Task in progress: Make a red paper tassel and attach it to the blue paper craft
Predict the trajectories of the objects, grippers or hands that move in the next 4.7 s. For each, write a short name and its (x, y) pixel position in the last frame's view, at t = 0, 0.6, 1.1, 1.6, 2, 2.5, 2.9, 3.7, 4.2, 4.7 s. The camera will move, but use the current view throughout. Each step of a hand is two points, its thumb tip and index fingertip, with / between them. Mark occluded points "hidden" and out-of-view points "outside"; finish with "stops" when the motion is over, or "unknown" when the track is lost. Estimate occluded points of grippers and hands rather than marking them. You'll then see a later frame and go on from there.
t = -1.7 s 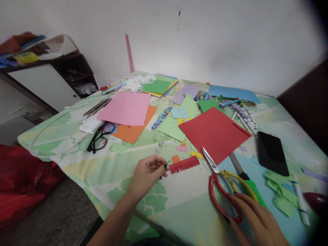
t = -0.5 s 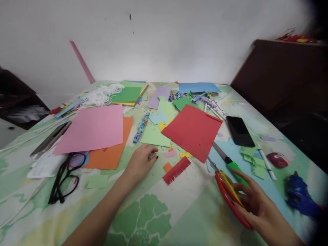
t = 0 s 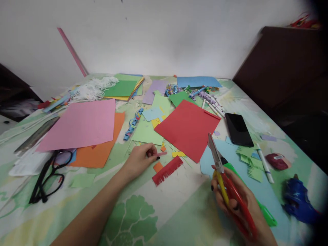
red and yellow handled scissors: (221, 173) (223, 182) (220, 182) (189, 221) (180, 234) (178, 235) (177, 234) (179, 236) (180, 237) (182, 232)
small orange paper square: (158, 167) (158, 167) (158, 161) (153, 177) (147, 185) (145, 186) stops
small pink paper scrap: (159, 154) (149, 154) (146, 158) (141, 162) stops
left hand: (157, 154)/(156, 156) (156, 155)/(155, 155) (155, 157)/(158, 154) (148, 173)/(146, 175) (140, 181)/(136, 184) (138, 182)/(134, 186) (136, 183)/(134, 187) (139, 184)/(134, 187) stops
right hand: (228, 198)/(216, 168) (228, 204)/(217, 173) (215, 201)/(216, 173) outside/(180, 225) outside/(175, 238) outside/(172, 235) outside/(172, 240) outside/(171, 238) outside/(171, 237) outside/(171, 227)

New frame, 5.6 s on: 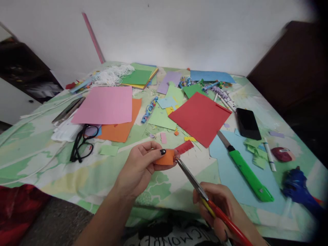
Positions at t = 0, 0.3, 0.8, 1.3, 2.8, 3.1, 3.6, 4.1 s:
red and yellow handled scissors: (205, 197) (211, 202) (212, 202) (212, 201) (210, 199) (210, 200) (224, 187) (222, 182)
small orange paper square: (165, 158) (163, 161) (166, 164) (168, 164) (171, 165) (171, 164) (169, 154) (182, 160)
left hand: (167, 150)/(161, 152) (167, 154)/(160, 152) (171, 159)/(166, 154) (172, 160)/(168, 156) (176, 159)/(172, 157) (177, 158)/(171, 156) (173, 147)/(166, 147) (182, 154)/(177, 155)
right hand: (219, 232)/(195, 202) (219, 240)/(200, 206) (208, 241)/(201, 201) (206, 239)/(201, 200) (205, 221)/(203, 204) (203, 220)/(201, 204) (225, 201)/(214, 180) (220, 180)/(211, 173)

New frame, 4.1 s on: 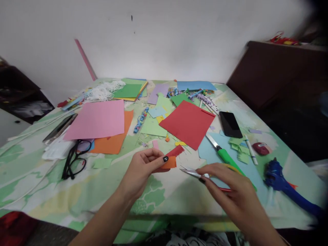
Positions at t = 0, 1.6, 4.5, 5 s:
small orange paper square: (169, 163) (138, 160) stops
tangled bundle of white string: (104, 91) (104, 91) (34, 67) outside
tiny orange paper strip: (175, 164) hidden (167, 174) (167, 174)
left hand: (169, 157)/(165, 158) (137, 156)/(135, 157) outside unknown
right hand: (204, 177)/(196, 172) (171, 173)/(167, 176) unknown

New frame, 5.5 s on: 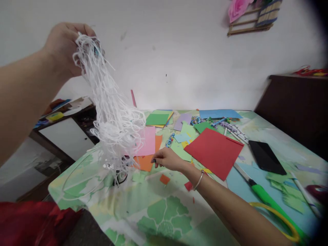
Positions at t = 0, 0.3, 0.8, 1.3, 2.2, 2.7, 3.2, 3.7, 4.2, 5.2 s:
red and yellow handled scissors: (254, 217) (254, 217) (254, 217) (254, 217) (254, 217) (222, 196) (190, 174) (166, 158) (185, 173) (244, 222)
tangled bundle of white string: (111, 99) (106, 97) (116, 113) (123, 124) (133, 139) stops
short length of white string: hidden hidden hidden hidden hidden hidden hidden hidden (150, 187) (191, 217)
right hand: (151, 159)/(150, 156) (146, 157)/(145, 148) (142, 153)/(141, 152) (150, 171)/(149, 172) (275, 225)/(256, 206) unknown

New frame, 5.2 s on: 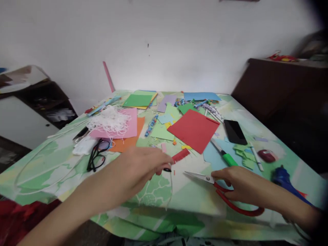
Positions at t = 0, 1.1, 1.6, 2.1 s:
short length of white string: (171, 186) (156, 169) (169, 173) (168, 172)
left hand: (161, 165)/(175, 168) (142, 167)/(139, 166) (167, 170)/(168, 171) (167, 169)/(166, 172)

